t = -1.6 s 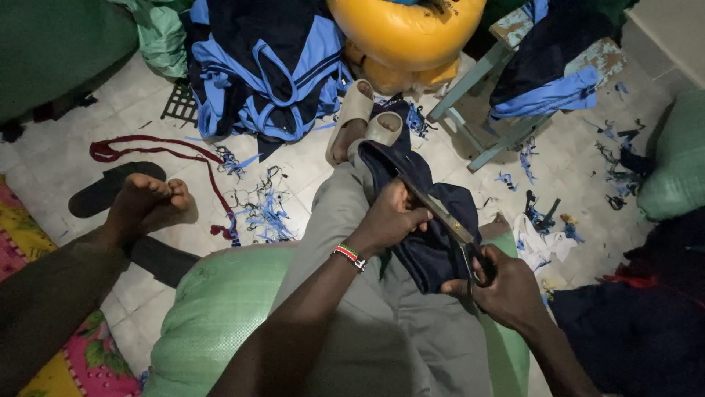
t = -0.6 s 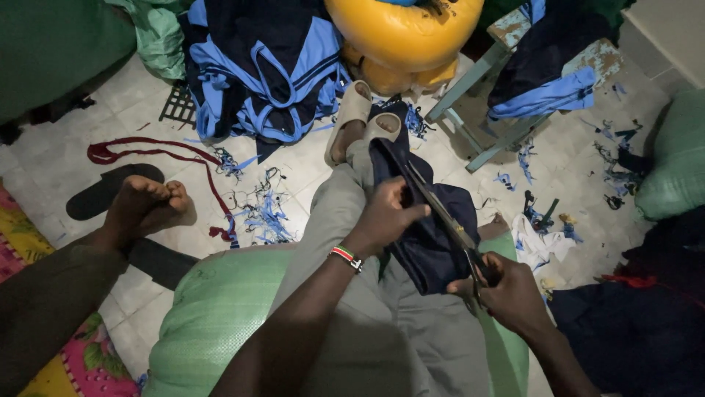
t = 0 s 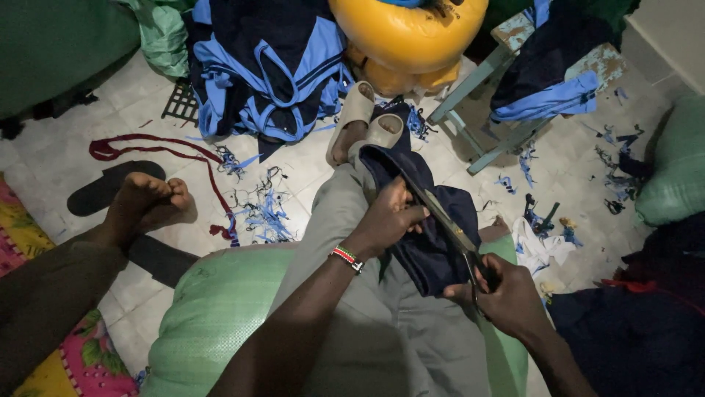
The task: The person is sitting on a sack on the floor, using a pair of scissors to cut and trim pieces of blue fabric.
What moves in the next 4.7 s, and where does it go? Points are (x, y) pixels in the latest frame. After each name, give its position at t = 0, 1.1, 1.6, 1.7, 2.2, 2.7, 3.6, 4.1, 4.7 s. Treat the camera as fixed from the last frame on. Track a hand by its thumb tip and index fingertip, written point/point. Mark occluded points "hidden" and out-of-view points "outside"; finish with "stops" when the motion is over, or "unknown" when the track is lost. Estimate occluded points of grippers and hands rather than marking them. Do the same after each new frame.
left hand: (429, 208)/(428, 195) (427, 203)/(398, 161) (420, 195)/(389, 152) (421, 196)/(388, 153) (430, 210)/(427, 191) (432, 204)/(429, 183) (434, 210)/(427, 172) (428, 199)/(427, 178) (425, 200)/(420, 188)
right hand: (446, 290)/(491, 288) (450, 294)/(496, 295) (451, 291)/(493, 295) (452, 292)/(492, 295) (466, 282)/(489, 286) (446, 293)/(488, 288) (447, 292)/(477, 287) (451, 286)/(495, 286) (440, 289)/(483, 285)

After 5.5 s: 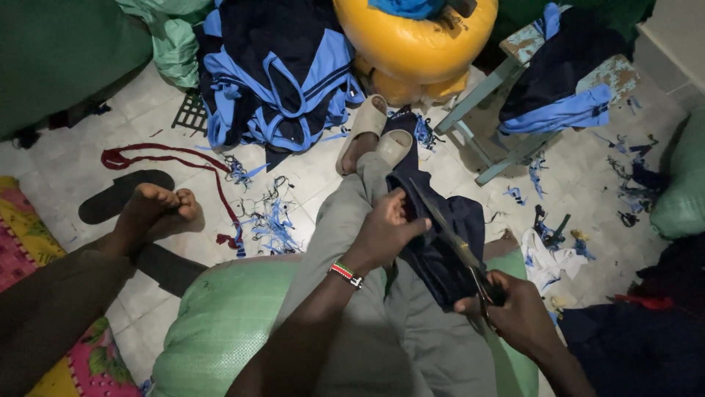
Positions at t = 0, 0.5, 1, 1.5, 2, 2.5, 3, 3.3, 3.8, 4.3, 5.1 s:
large black-handled tailor's scissors: (464, 251) (460, 250) (454, 250) (403, 267) (400, 269) (393, 261) (396, 261) (400, 255) (406, 258) (418, 259) (434, 260)
navy garment with light blue panel: (441, 245) (443, 232) (434, 220) (382, 245) (384, 246) (380, 238) (381, 236) (383, 231) (388, 232) (392, 228) (401, 228)
left hand: (432, 220)/(432, 199) (430, 227)/(415, 211) (414, 221)/(403, 204) (336, 269)/(333, 231) (339, 260)/(335, 231) (340, 257)/(333, 242) (342, 251)/(327, 242) (347, 247)/(327, 239) (350, 242)/(341, 230) (372, 246)/(362, 220) (377, 242)/(369, 219)
right hand: (456, 303)/(493, 304) (447, 306)/(495, 302) (448, 310)/(491, 306) (410, 342)/(450, 318) (406, 339)/(446, 318) (400, 329)/(436, 306) (402, 328)/(438, 306) (408, 318)/(446, 302) (409, 323)/(444, 308) (419, 323)/(460, 304) (433, 322)/(469, 308)

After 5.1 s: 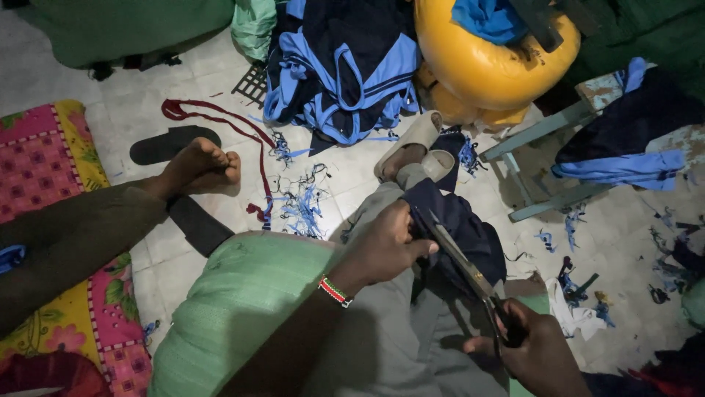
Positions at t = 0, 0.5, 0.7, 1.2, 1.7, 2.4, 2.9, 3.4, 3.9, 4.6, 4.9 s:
left hand: (436, 245)/(431, 222) (438, 255)/(415, 236) (438, 258)/(441, 228) (441, 239)/(425, 239) (445, 255)/(429, 233) (453, 256)/(441, 239) (449, 252)/(439, 236) (449, 248)/(438, 241) (449, 248)/(435, 234) stops
right hand: (462, 340)/(502, 335) (464, 336)/(492, 337) (460, 337)/(508, 335) (466, 342)/(491, 336) (462, 345)/(496, 337) (461, 336)/(486, 335) (461, 349)/(499, 342) (468, 344)/(491, 334) (463, 348)/(502, 343) (475, 323)/(490, 326) (460, 337)/(497, 332)

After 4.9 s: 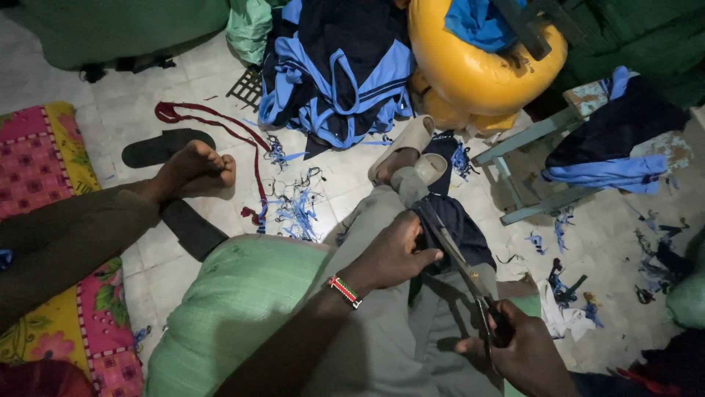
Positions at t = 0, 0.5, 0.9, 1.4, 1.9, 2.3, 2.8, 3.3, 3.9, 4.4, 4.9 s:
large black-handled tailor's scissors: (475, 278) (472, 274) (474, 276) (473, 273) (467, 268) (468, 269) (471, 218) (461, 195) (443, 197) (551, 192) outside
navy garment with light blue panel: (458, 234) (457, 235) (458, 235) (460, 237) (461, 239) (461, 242) (435, 223) (430, 215) (435, 233) (471, 259) (516, 252)
left hand: (441, 251)/(428, 238) (440, 254)/(421, 244) (440, 257)/(424, 250) (438, 263)/(426, 257) (436, 264)/(423, 259) (437, 267)/(422, 262) (418, 217)/(403, 210) (415, 207)/(408, 199) (439, 233)/(419, 208) (438, 225)/(444, 206) (432, 206)/(451, 196)
right hand: (456, 338)/(492, 333) (458, 337)/(495, 330) (461, 327)/(493, 332) (462, 326)/(501, 331) (455, 324)/(501, 325) (450, 320)/(490, 328) (439, 270)/(471, 280) (442, 239)/(451, 237) (434, 252)/(438, 245) (494, 243)/(509, 245) (633, 231)/(656, 236)

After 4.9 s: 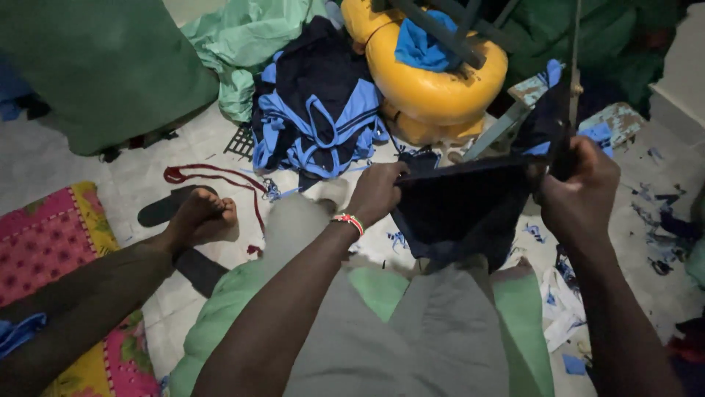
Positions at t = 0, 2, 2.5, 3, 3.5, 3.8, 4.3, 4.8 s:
large black-handled tailor's scissors: (574, 94) (417, 160) (341, 149) (450, 114) (501, 174) (526, 204) (562, 246) (419, 235)
navy garment with light blue panel: (460, 210) (332, 217) (315, 229) (395, 193) (445, 181) (449, 183) (399, 231) (376, 242)
left hand: (391, 191)/(406, 180) (235, 189)/(242, 196) (309, 195)/(308, 189) (334, 217)/(331, 191) (344, 202)/(345, 193) (326, 134)/(326, 129) (297, 253)/(309, 249) (324, 250)/(325, 248)
right hand: (533, 164)/(548, 162) (395, 184)/(402, 185) (319, 193)/(335, 193) (415, 141)/(433, 141) (516, 129)/(517, 101) (448, 149)/(450, 137) (399, 213)/(402, 215) (475, 274)/(470, 258)

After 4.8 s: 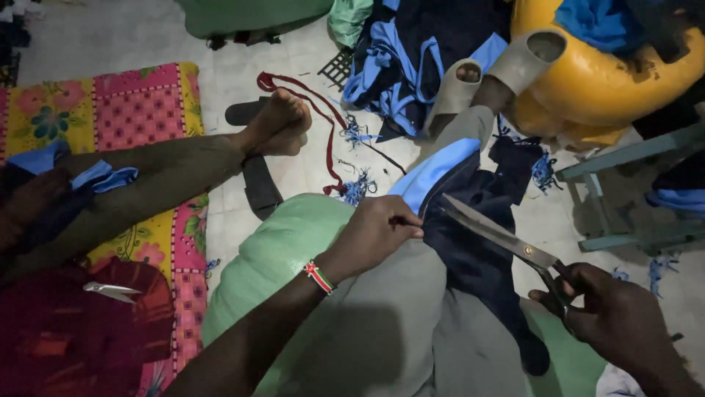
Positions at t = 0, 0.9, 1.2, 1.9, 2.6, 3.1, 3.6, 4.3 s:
large black-handled tailor's scissors: (520, 248) (506, 258) (510, 261) (513, 244) (512, 237) (518, 242) (524, 243) (530, 238)
left hand: (420, 229)/(421, 227) (399, 227)/(402, 238) (395, 226)/(399, 241) (344, 215)/(346, 195) (377, 238)/(367, 226) (379, 233)/(377, 245) (379, 231)/(380, 247) (376, 230)/(386, 222)
right hand: (574, 320)/(575, 299) (554, 320)/(575, 303) (550, 319)/(584, 304) (513, 303)/(544, 299) (473, 275)/(502, 294) (476, 277)/(503, 298) (478, 277)/(504, 295) (489, 277)/(512, 299)

